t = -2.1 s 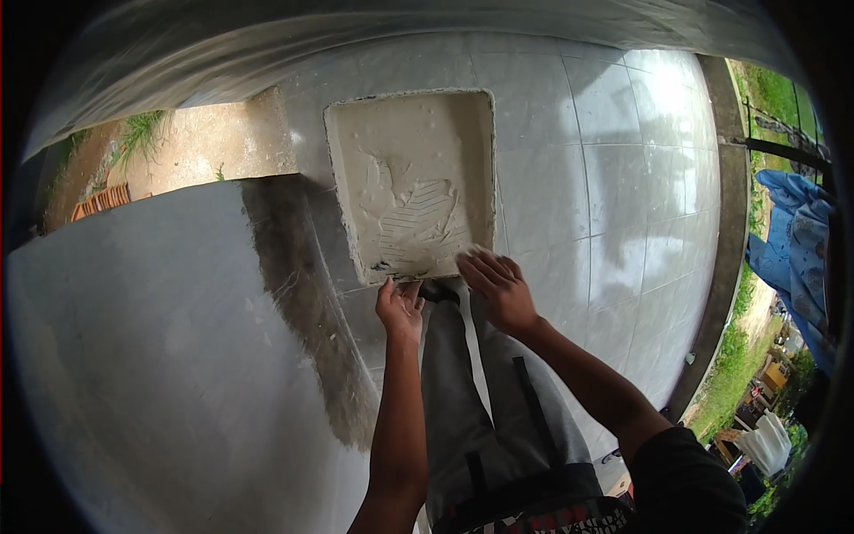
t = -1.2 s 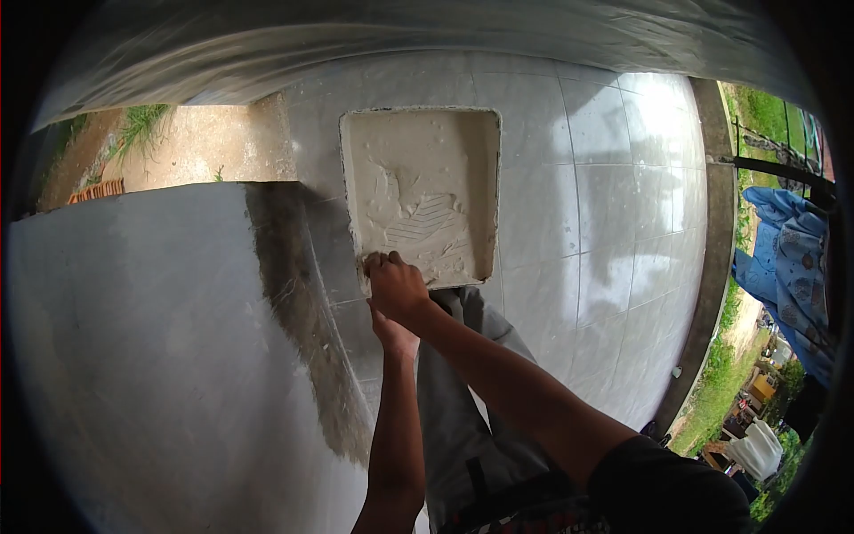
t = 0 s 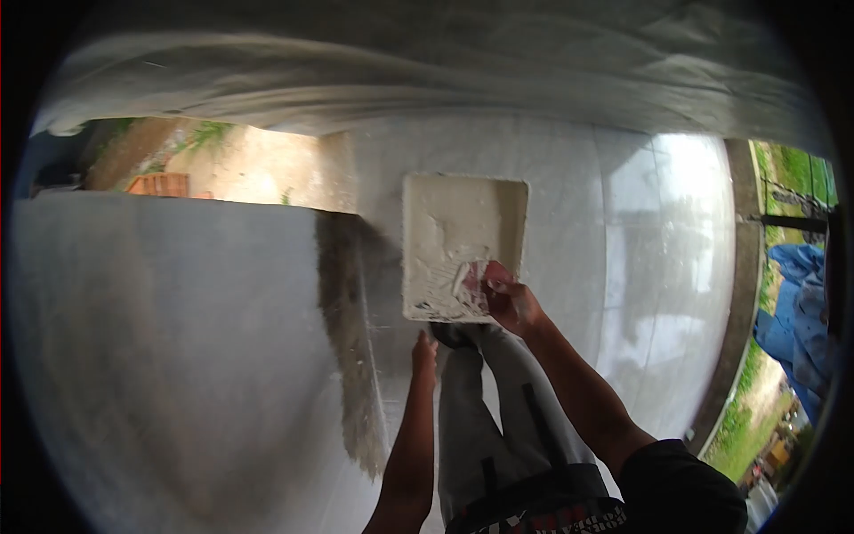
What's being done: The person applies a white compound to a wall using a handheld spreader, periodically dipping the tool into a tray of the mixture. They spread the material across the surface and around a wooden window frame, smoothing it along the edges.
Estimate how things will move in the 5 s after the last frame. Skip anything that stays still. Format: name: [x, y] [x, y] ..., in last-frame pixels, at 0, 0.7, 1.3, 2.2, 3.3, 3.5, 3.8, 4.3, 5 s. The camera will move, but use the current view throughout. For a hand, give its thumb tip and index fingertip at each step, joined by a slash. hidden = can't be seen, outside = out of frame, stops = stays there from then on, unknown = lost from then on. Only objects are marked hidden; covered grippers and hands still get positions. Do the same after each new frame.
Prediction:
red plastic spreader: [482, 284] [272, 312] hidden hidden hidden [28, 329] [45, 359] hidden hidden
left hand: [423, 329]/[426, 335] [286, 405]/[264, 372] [141, 512]/[128, 498] [142, 485]/[130, 482] [142, 486]/[130, 481] [143, 485]/[131, 483] [145, 487]/[130, 482] [151, 495]/[133, 490] [155, 509]/[135, 501]
right hand: [496, 287]/[483, 272] [303, 327]/[264, 281] unknown

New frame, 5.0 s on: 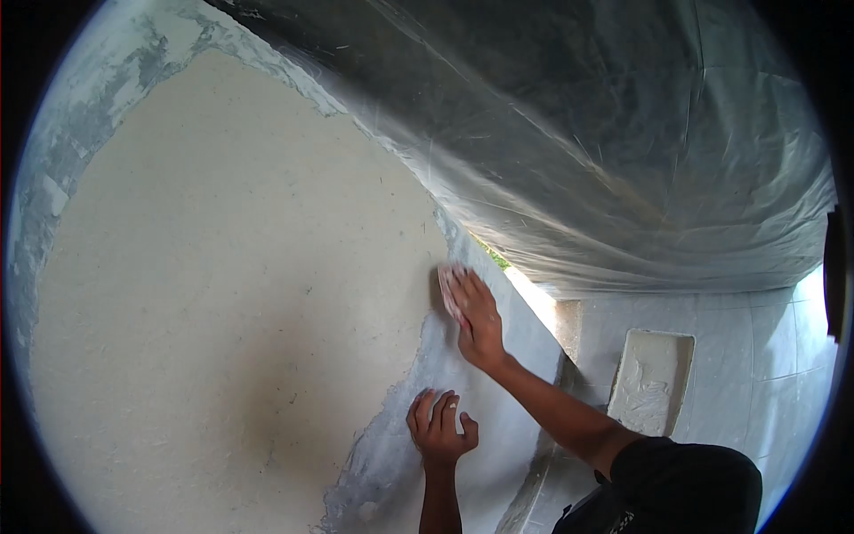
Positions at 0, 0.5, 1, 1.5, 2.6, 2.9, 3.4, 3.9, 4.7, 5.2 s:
red plastic spreader: [452, 292] [449, 316] [460, 298] [450, 285] [450, 283] [461, 290] [462, 325] [636, 442] [647, 441] [647, 443]
left hand: [460, 415]/[454, 402] [458, 415]/[453, 402] [459, 410]/[452, 397] [456, 405]/[450, 395] [456, 405]/[450, 395] [457, 406]/[450, 394] [459, 413]/[452, 400] [577, 433]/[575, 425] [616, 424]/[623, 433] [614, 426]/[622, 435]
right hand: [460, 315]/[447, 283] [462, 330]/[447, 303] [470, 321]/[457, 292] [465, 312]/[449, 281] [472, 309]/[454, 279] [475, 314]/[459, 284] [470, 350]/[461, 319] [635, 452]/[630, 437] [636, 457]/[641, 439] [643, 457]/[642, 439]

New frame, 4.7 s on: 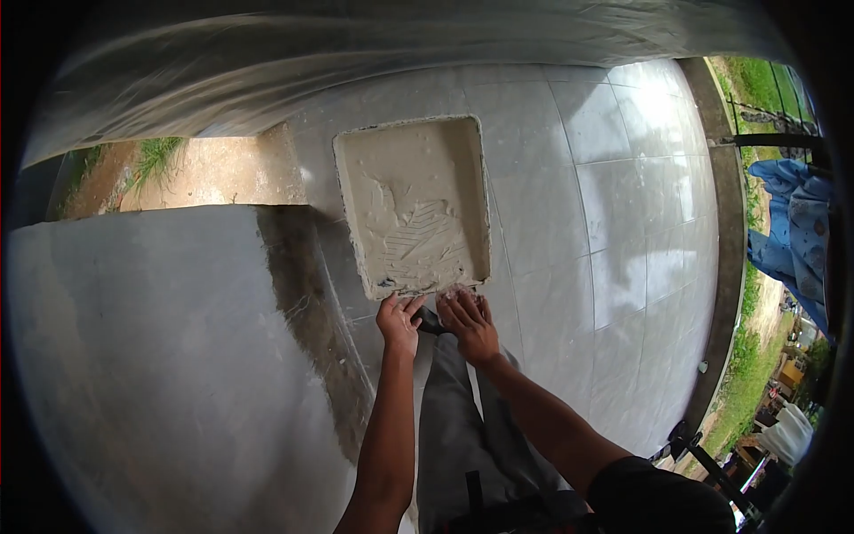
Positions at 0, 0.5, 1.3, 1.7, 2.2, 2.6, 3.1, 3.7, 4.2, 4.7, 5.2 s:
red plastic spreader: [456, 296] [458, 303] [437, 236] [425, 253] [413, 268] [425, 260] [375, 268] hidden hidden hidden hidden
left hand: [390, 292]/[411, 290] [389, 295]/[411, 293] [385, 295]/[410, 296] [384, 296]/[412, 295] [380, 296]/[413, 296] [371, 309]/[394, 305] [316, 349]/[327, 322] unknown
right hand: [451, 324]/[444, 300] [462, 324]/[446, 301] [429, 254]/[429, 227] [426, 272]/[412, 245] [415, 287]/[404, 264] [437, 257]/[428, 251] [417, 289]/[374, 229] unknown

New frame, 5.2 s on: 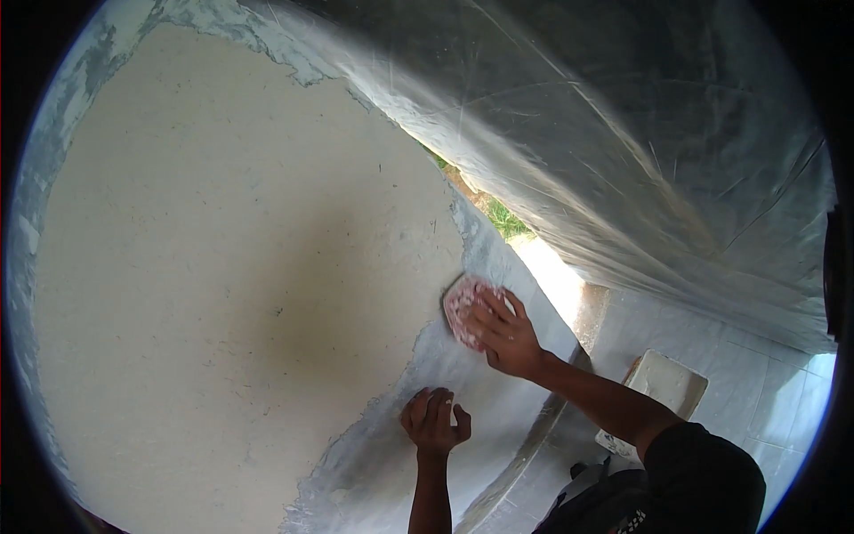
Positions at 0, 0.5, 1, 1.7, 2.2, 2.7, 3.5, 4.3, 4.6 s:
red plastic spreader: [468, 311] [453, 275] [445, 319] [453, 264] [471, 308] [454, 310] [545, 458] [659, 435] [651, 432]
left hand: [453, 406]/[449, 399] [453, 407]/[449, 399] [453, 408]/[450, 402] [448, 410]/[449, 403] [449, 409]/[448, 401] [446, 422]/[449, 414] [542, 475]/[534, 479] [596, 474]/[598, 472] [576, 479]/[576, 478]
right hand: [485, 340]/[458, 323] [468, 308]/[449, 274] [459, 350]/[440, 320] [470, 298]/[448, 267] [485, 335]/[465, 308] [468, 339]/[450, 309] [542, 469]/[542, 457] [647, 439]/[657, 425] [641, 439]/[651, 422]

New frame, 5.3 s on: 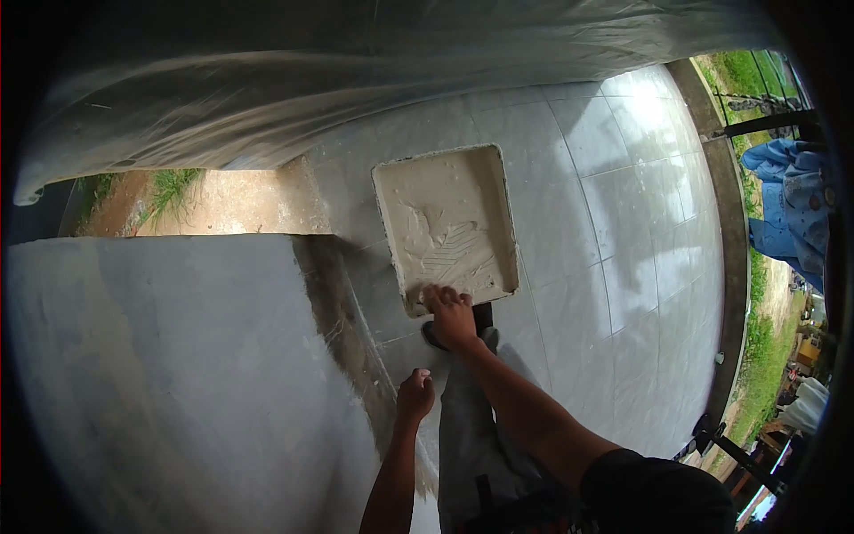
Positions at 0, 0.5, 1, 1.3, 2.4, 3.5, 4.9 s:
red plastic spreader: [432, 298] [463, 280] [374, 177] hidden hidden hidden hidden
left hand: [426, 377]/[427, 373] [410, 377]/[408, 370] [307, 373]/[307, 356] [167, 473]/[152, 459] [155, 486]/[146, 485] [163, 485]/[155, 485] [164, 495]/[154, 492]
right hand: [442, 309]/[436, 281] [477, 277]/[466, 257] [408, 156]/[357, 140] unknown

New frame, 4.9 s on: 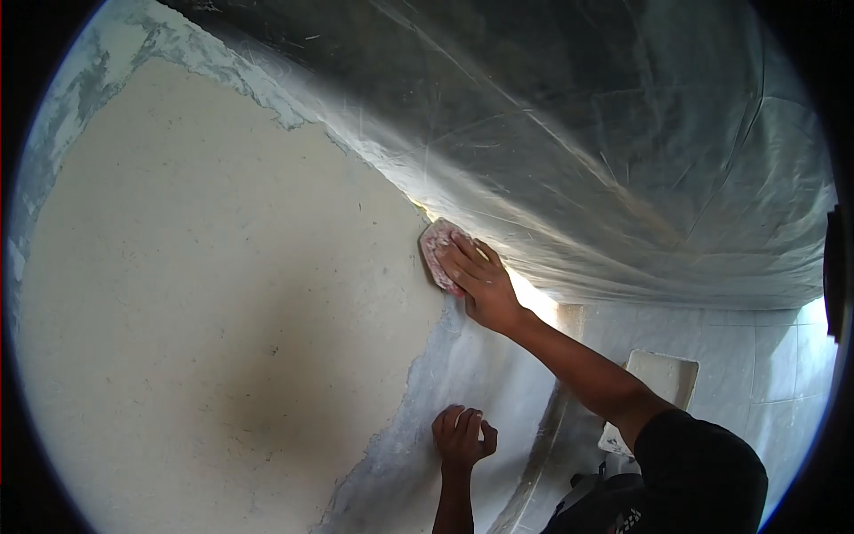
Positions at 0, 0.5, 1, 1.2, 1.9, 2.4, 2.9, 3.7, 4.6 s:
red plastic spreader: [444, 255] [451, 283] [456, 304] [463, 278] [457, 277] [440, 297] [446, 299] [450, 282] [464, 281]
left hand: [480, 421]/[477, 416] [480, 421]/[478, 415] [480, 420]/[477, 415] [480, 420]/[477, 416] [480, 420]/[477, 415] [480, 420]/[477, 414] [481, 422]/[478, 416] [462, 463]/[465, 459] [462, 458]/[465, 454]
right hand: [464, 286]/[439, 257] [468, 313]/[445, 288] [469, 338]/[455, 302] [476, 312]/[466, 271] [473, 320]/[455, 276] [462, 336]/[443, 287] [467, 342]/[451, 291] [464, 308]/[450, 275] [475, 303]/[458, 284]

